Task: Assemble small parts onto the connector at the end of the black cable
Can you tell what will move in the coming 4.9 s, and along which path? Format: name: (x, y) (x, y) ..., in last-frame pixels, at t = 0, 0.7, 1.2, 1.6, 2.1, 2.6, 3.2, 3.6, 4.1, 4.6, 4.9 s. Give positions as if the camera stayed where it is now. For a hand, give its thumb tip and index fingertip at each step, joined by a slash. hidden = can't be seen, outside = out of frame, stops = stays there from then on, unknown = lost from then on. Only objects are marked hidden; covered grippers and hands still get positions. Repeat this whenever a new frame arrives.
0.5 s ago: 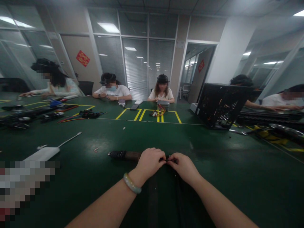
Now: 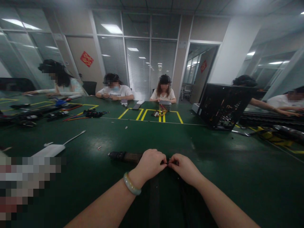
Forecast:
left hand: (166, 165)/(166, 164) (165, 165)/(166, 162) (160, 166)/(166, 160) (161, 169)/(167, 160) (162, 170)/(168, 163) (166, 167)/(168, 164) (165, 165)/(166, 164) (166, 165)/(167, 164) (168, 165)/(168, 165) stops

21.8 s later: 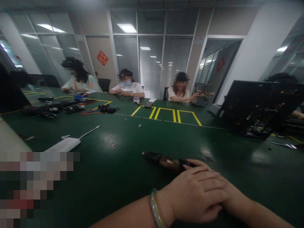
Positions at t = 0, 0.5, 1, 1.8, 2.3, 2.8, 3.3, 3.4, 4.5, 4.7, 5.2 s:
black and brown cylindrical tool with cable: (177, 165) (157, 165) (157, 165) (157, 167) (156, 175) (162, 167) (160, 167) (160, 167) (160, 166) (159, 166) (158, 167)
short thin black lead with metal connectors: hidden hidden hidden (199, 195) (201, 200) (201, 188) (199, 181) (198, 179) (203, 181) (201, 180) (202, 183)
left hand: (222, 208)/(231, 196) (221, 204)/(225, 187) (205, 183)/(211, 165) (186, 179)/(186, 165) (185, 192)/(188, 179) (189, 183)/(195, 172) (189, 180)/(188, 175) (188, 179)/(188, 173) (189, 176)/(190, 172) (189, 177)/(190, 173) (189, 179)/(188, 177)
right hand: (184, 183)/(173, 170) (183, 173)/(177, 156) (207, 184)/(206, 184) (201, 198)/(203, 199) (199, 201)/(198, 202) (195, 188)/(195, 188) (194, 175)/(195, 178) (194, 173)/(195, 176) (199, 180)/(199, 180) stops

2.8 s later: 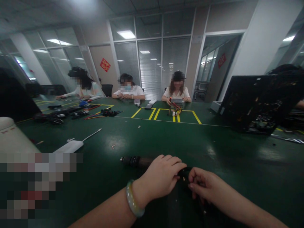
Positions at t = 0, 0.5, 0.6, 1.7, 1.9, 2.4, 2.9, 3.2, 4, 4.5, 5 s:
short thin black lead with metal connectors: (195, 185) (193, 178) (193, 176) (197, 178) (196, 177) (196, 180) (198, 174) (196, 175) stops
left hand: (182, 180)/(188, 168) (183, 177)/(182, 172) (183, 176)/(182, 170) (183, 174)/(184, 169) (183, 174)/(184, 170) (184, 176)/(183, 174) (185, 172)/(184, 170) (184, 173)/(184, 171) stops
right hand: (189, 185)/(189, 185) (188, 172)/(190, 176) (188, 170)/(190, 173) (194, 177)/(194, 178) (194, 176)/(194, 177) (195, 178)/(195, 178) (196, 173)/(194, 172) (193, 174)/(192, 173) (190, 174)/(188, 175) stops

